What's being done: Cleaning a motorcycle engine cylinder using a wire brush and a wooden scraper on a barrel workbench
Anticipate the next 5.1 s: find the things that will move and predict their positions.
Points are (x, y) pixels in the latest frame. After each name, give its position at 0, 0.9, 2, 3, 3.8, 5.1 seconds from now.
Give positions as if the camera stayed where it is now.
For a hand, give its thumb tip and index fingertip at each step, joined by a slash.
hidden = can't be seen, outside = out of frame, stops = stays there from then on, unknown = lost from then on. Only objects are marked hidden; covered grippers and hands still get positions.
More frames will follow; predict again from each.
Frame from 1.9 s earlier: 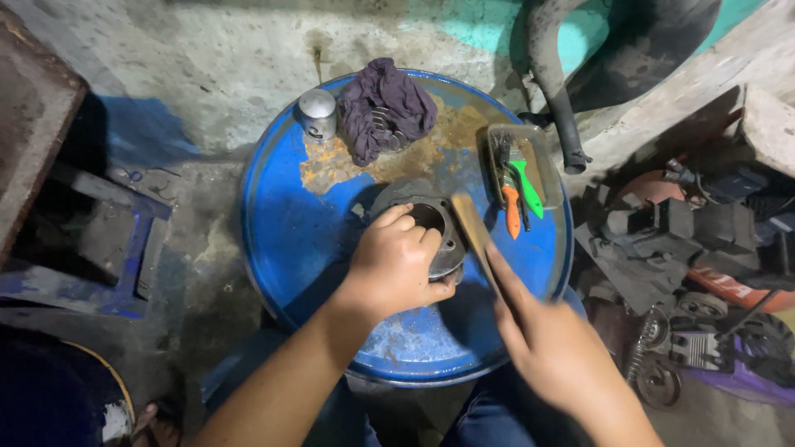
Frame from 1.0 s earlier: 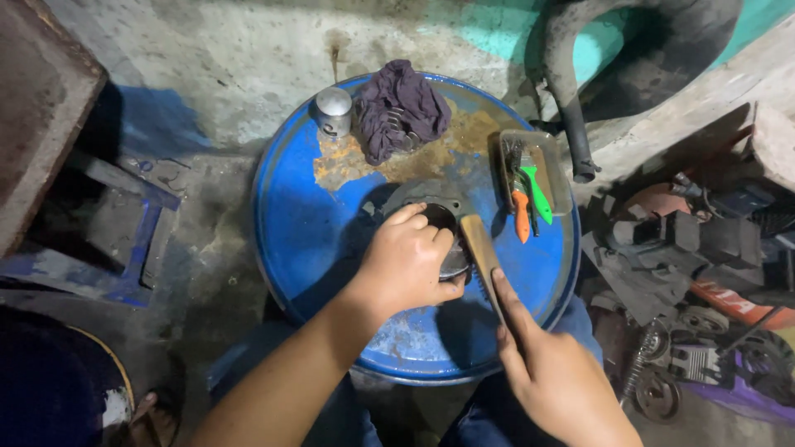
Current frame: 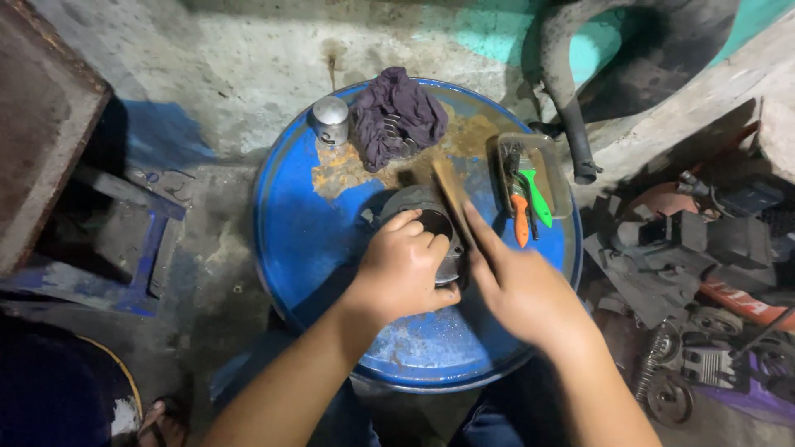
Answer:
wooden-handled wire brush: (468, 228) (507, 282) (532, 258) (496, 207) (490, 219) (491, 208)
left hand: (456, 281)/(438, 258) (459, 278)/(436, 260) (459, 284)/(437, 257) (462, 281)/(438, 258) (466, 265)/(437, 257) (462, 271)/(435, 257)
right hand: (472, 257)/(465, 203) (513, 331)/(513, 271) (540, 241)/(544, 236) (477, 207)/(477, 155) (476, 219)/(468, 165) (474, 208)/(463, 155)

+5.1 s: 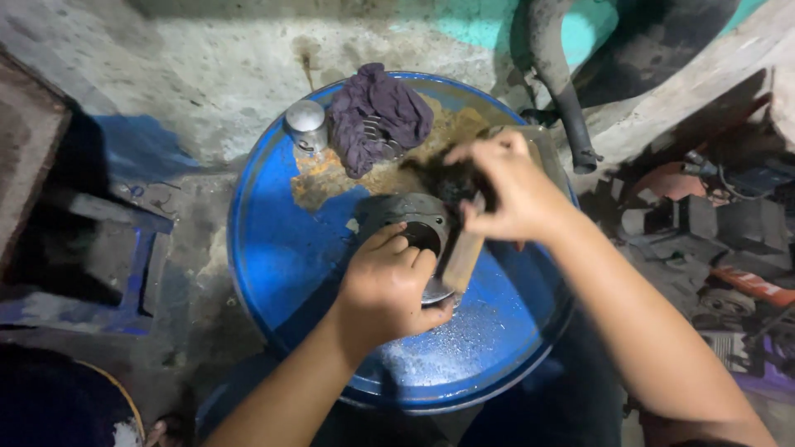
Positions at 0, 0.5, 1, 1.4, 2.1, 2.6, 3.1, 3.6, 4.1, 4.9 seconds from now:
wooden-handled wire brush: (481, 215) (476, 228) (476, 215) (488, 194) (480, 202) (456, 252) (487, 209) (468, 241) (467, 220) (472, 210)
left hand: (451, 288)/(421, 275) (453, 283)/(421, 274) (456, 286)/(422, 274) (452, 287)/(421, 275) (452, 288)/(420, 275) (440, 264)/(422, 275) (451, 292)/(423, 274) (453, 278)/(424, 274) (451, 289)/(422, 274) (454, 290)/(421, 273)
right hand: (462, 215)/(446, 159) (460, 227)/(443, 173) (463, 212)/(449, 161) (469, 194)/(460, 142) (471, 202)/(459, 146) (435, 268)/(411, 213) (476, 210)/(466, 165) (450, 245)/(431, 194) (453, 222)/(457, 203) (460, 207)/(467, 195)

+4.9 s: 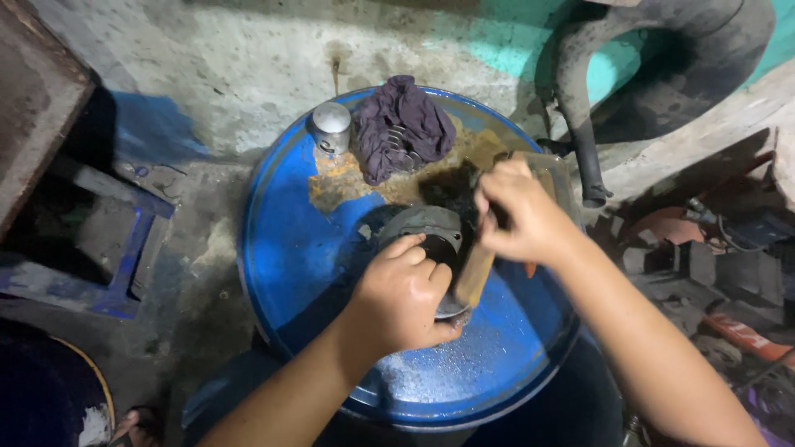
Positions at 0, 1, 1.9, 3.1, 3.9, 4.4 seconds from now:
wooden-handled wire brush: (491, 231) (493, 226) (474, 276) (485, 259) (543, 253) (522, 292)
left hand: (467, 309)/(435, 287) (462, 310)/(437, 288) (457, 287)/(438, 286) (466, 310)/(439, 286) (459, 319)/(435, 290) (460, 316)/(430, 293)
right hand: (479, 226)/(488, 215) (480, 216)/(489, 209) (455, 277)/(466, 267) (472, 262)/(477, 248) (552, 237)/(527, 262) (539, 284)/(492, 274)

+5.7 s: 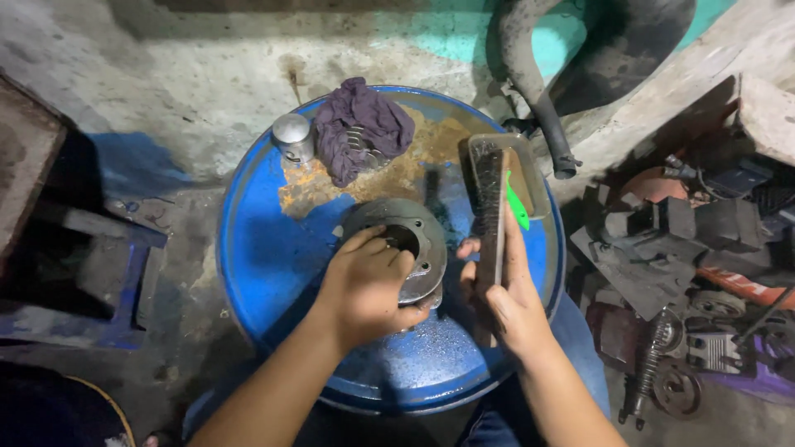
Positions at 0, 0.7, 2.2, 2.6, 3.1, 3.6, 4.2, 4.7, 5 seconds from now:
wooden-handled wire brush: (492, 246) (486, 241) (488, 257) (472, 270) (482, 258) (470, 262) (476, 264) stops
left hand: (433, 298)/(400, 275) (434, 298)/(401, 277) (430, 305)/(404, 278) (421, 310)/(398, 284) stops
right hand: (480, 287)/(506, 204) (486, 278)/(484, 213) (486, 270)/(485, 222) (474, 281)/(466, 241) (479, 259)/(471, 227) (469, 263)/(458, 231) (484, 263)/(469, 230) (484, 265)/(471, 231) (482, 265)/(478, 217)

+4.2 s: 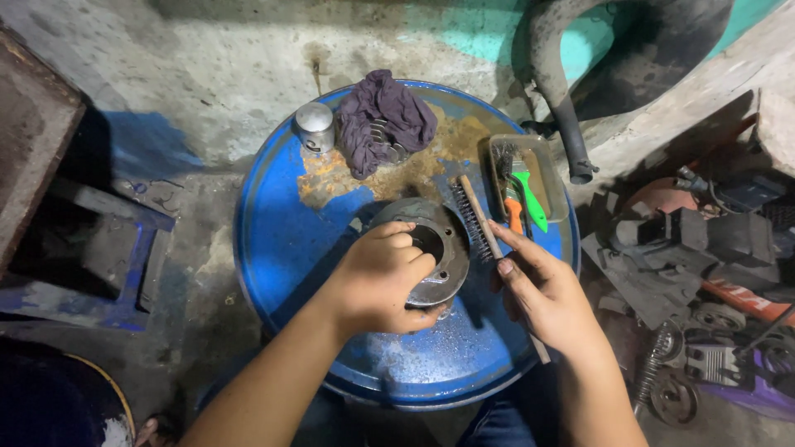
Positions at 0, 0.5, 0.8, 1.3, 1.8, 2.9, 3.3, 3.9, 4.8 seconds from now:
wooden-handled wire brush: (499, 263) (501, 261) (500, 257) (501, 255) (499, 257) (474, 271) (464, 272) (459, 267) (473, 305)
left hand: (442, 305)/(420, 278) (442, 305)/(422, 279) (443, 307)/(419, 278) (445, 310)/(417, 279) (446, 305)/(416, 281) (459, 290)/(423, 275) (450, 298)/(423, 275) (447, 291)/(424, 278) (435, 290)/(424, 277)
right hand: (508, 262)/(494, 229) (507, 264)/(495, 230) (505, 264)/(503, 217) (510, 253)/(500, 223) (506, 256)/(497, 224) (509, 316)/(481, 274) (521, 322)/(477, 273) (461, 340)/(466, 269) (427, 406)/(452, 374)

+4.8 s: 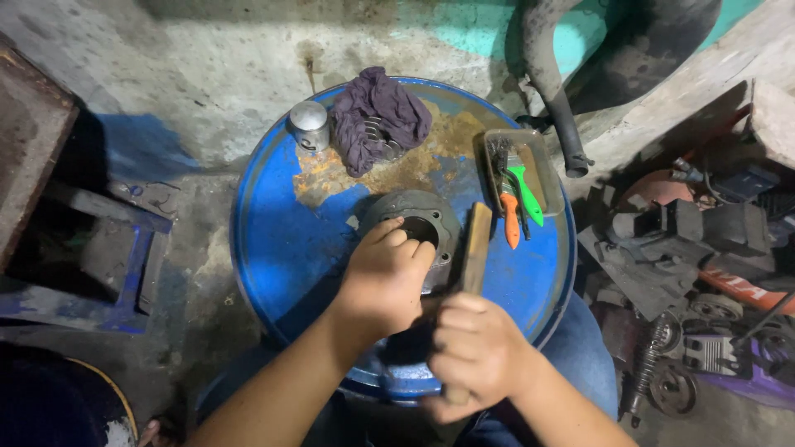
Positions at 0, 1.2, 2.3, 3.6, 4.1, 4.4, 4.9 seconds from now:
wooden-handled wire brush: (467, 302) (452, 316) (448, 276) (454, 279) (451, 267) (454, 316) (449, 306)
right hand: (422, 402)/(448, 371) (396, 423)/(429, 398) (404, 364)/(427, 345) (418, 365)/(424, 344) (410, 349)/(426, 330) (426, 421)/(432, 397) (423, 414)/(435, 388)

